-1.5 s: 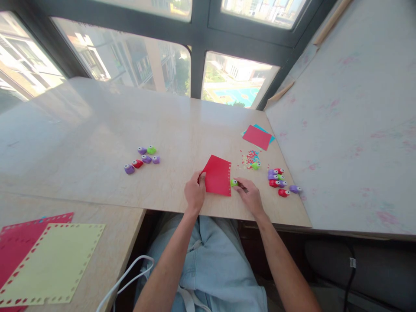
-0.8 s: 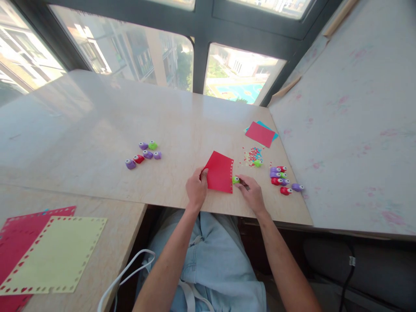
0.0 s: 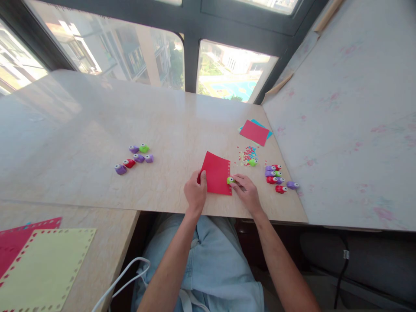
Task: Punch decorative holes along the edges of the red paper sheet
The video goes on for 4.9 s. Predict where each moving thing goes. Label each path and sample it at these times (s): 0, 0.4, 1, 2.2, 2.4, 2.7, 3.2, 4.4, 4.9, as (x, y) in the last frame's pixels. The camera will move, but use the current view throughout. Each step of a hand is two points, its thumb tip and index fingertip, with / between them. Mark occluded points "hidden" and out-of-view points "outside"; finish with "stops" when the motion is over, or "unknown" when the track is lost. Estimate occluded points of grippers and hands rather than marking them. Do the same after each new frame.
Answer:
right hand: (233, 183)/(230, 177) (233, 183)/(230, 177) (233, 182)/(231, 176) (233, 182)/(231, 175) (233, 182)/(231, 176) (233, 181)/(231, 175) (233, 181)/(231, 176) (237, 177)/(235, 178) (233, 177)/(239, 184)

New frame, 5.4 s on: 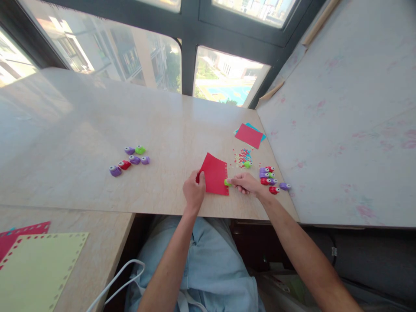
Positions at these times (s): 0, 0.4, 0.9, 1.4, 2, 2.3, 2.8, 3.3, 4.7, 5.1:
red paper sheet: (214, 175) (214, 175) (215, 175) (215, 175) (211, 174) (208, 173) (204, 174) (204, 174) (211, 170) (207, 184)
green craft punch: (227, 183) (227, 181) (228, 182) (228, 183) (229, 184) (228, 182) (246, 170) (246, 172) (229, 183) (228, 188)
left hand: (202, 173)/(202, 172) (202, 173)/(202, 171) (203, 174)/(203, 172) (202, 174)/(202, 172) (199, 174)/(201, 172) (196, 175)/(197, 173) (189, 177)/(190, 176) (190, 176)/(190, 177) (200, 179)/(197, 177) (186, 176)/(189, 174)
right hand: (227, 181)/(236, 187) (227, 181)/(236, 186) (226, 181)/(235, 187) (225, 181)/(235, 187) (230, 179)/(235, 187) (232, 185)/(233, 179) (243, 171)/(243, 169) (245, 174)/(242, 171) (226, 185)/(224, 185) (226, 191)/(223, 190)

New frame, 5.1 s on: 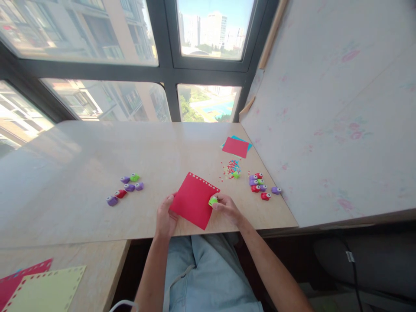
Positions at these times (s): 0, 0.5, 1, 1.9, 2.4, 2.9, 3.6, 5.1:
red paper sheet: (194, 200) (193, 211) (194, 208) (196, 224) (195, 231) (194, 218) (198, 214) (198, 214)
green craft punch: (213, 201) (211, 206) (217, 190) (207, 184) (150, 183) stops
green craft punch: (236, 174) (236, 174) (236, 174) (236, 174) (236, 174) (236, 174) (236, 175) (245, 178)
left hand: (174, 196)/(178, 193) (185, 199)/(186, 199) (181, 198)/(183, 198) (185, 208)/(186, 213) (187, 210)/(188, 215) (183, 203)/(186, 208) (185, 202)/(186, 206) (186, 202)/(185, 205)
right hand: (212, 205)/(212, 204) (212, 210)/(211, 209) (218, 192)/(215, 190) (208, 186)/(209, 181) (164, 186)/(164, 174) (214, 183)/(215, 178) (235, 177)/(239, 171) (248, 177)/(247, 182)

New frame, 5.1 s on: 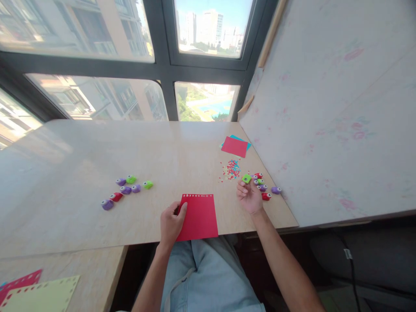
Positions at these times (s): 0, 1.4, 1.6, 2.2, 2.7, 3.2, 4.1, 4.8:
red paper sheet: (198, 217) (197, 207) stops
green craft punch: (246, 179) (225, 189) (222, 189) (214, 190) stops
right hand: (249, 178)/(248, 183) (222, 193)/(228, 183) (220, 194)/(221, 186) (215, 195)/(212, 186) (214, 195)/(210, 186) (216, 192)/(211, 186) stops

